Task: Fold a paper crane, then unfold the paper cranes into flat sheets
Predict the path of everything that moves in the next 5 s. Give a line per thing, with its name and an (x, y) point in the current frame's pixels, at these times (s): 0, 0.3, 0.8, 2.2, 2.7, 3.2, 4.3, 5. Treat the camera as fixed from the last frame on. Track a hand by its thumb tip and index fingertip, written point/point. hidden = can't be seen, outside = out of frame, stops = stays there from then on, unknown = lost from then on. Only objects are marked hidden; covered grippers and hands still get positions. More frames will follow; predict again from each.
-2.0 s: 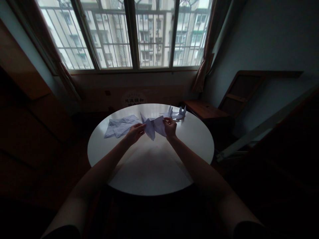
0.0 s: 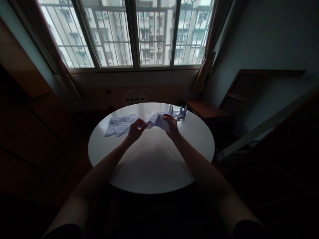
pale lavender paper crane: (157, 121) (155, 121) (154, 124) (155, 127) (155, 124) (153, 123) (150, 120) (147, 119)
left hand: (148, 126)/(143, 125) (145, 123)/(142, 120) (151, 130)/(150, 126) (151, 137)/(152, 132) (148, 129)/(144, 130) (144, 124)/(142, 125) (147, 126)/(144, 112) (144, 120)/(130, 108)
right hand: (163, 116)/(162, 116) (162, 119)/(162, 118) (162, 121)/(161, 120) (165, 121)/(161, 121) (168, 121)/(165, 120) (169, 120)/(166, 119) (161, 119)/(163, 118) (163, 119)/(163, 113)

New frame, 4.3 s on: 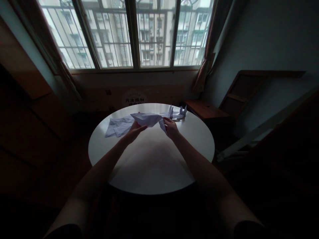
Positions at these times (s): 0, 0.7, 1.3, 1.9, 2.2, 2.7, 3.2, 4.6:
pale lavender paper crane: (150, 120) (147, 120) (148, 121) (150, 121) (152, 121) (149, 121) (148, 121) (127, 118)
left hand: (147, 127)/(144, 113) (144, 121)/(130, 109) (140, 119)/(127, 111) (139, 121)/(131, 115) (135, 118)/(131, 115) (129, 112)/(132, 112) (138, 117)/(139, 118) (117, 120)/(107, 112)
right hand: (161, 120)/(163, 118) (163, 120)/(163, 114) (162, 120)/(162, 117) (162, 119)/(162, 116) (162, 120)/(162, 116) (159, 122)/(158, 118) (153, 124)/(151, 121) (151, 130)/(151, 127)

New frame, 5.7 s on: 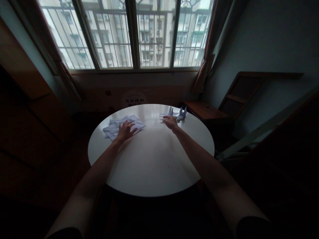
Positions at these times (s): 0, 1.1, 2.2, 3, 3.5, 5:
left hand: (136, 129)/(136, 125) (148, 130)/(145, 121) (149, 134)/(151, 130) (147, 130)/(145, 128) (148, 130)/(147, 125) (147, 129)/(148, 130)

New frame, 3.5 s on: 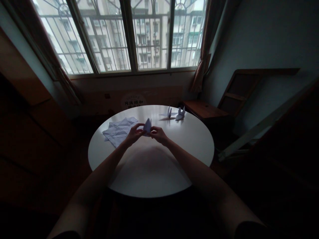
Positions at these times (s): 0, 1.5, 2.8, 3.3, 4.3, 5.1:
left hand: (147, 131)/(146, 126) (146, 130)/(147, 131) (144, 128)/(143, 123) (146, 129)/(144, 132) (145, 129)/(140, 121) (148, 135)/(141, 125)
right hand: (146, 134)/(149, 132) (152, 125)/(151, 122) (142, 144)/(144, 147) (144, 131)/(148, 134) (146, 132)/(147, 129) (150, 129)/(149, 129)

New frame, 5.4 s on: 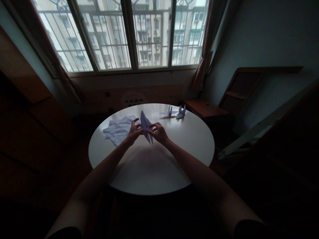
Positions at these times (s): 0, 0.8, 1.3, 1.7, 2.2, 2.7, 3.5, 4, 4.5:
pale lavender paper crane: (146, 127) (148, 125) (150, 124) (159, 125) (157, 127) (155, 129) stops
left hand: (145, 130)/(140, 120) (144, 128)/(143, 123) (149, 129)/(144, 129) (151, 135)/(151, 128) (151, 131)/(149, 130) (150, 130)/(143, 124) (149, 132)/(153, 127) (148, 127)/(150, 127) (149, 126)/(148, 130)
right hand: (146, 130)/(149, 128) (153, 127)/(153, 127) (153, 121)/(155, 124) (155, 121)/(153, 123) (151, 125)/(153, 125) (148, 128)/(151, 127) (148, 130)/(150, 128) (149, 127)/(153, 125) (149, 129)/(150, 127)

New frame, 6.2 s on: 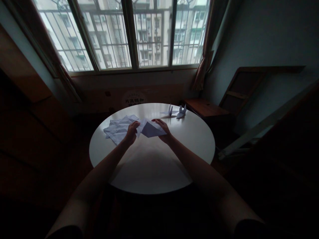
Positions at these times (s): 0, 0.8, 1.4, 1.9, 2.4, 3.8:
pale lavender paper crane: (150, 129) (152, 125) (150, 124) (147, 121) (145, 123) (128, 124)
right hand: (155, 120)/(153, 122) (155, 121)/(155, 116) (156, 122)/(157, 116) (158, 120)/(159, 114) (158, 121)/(159, 114) unknown

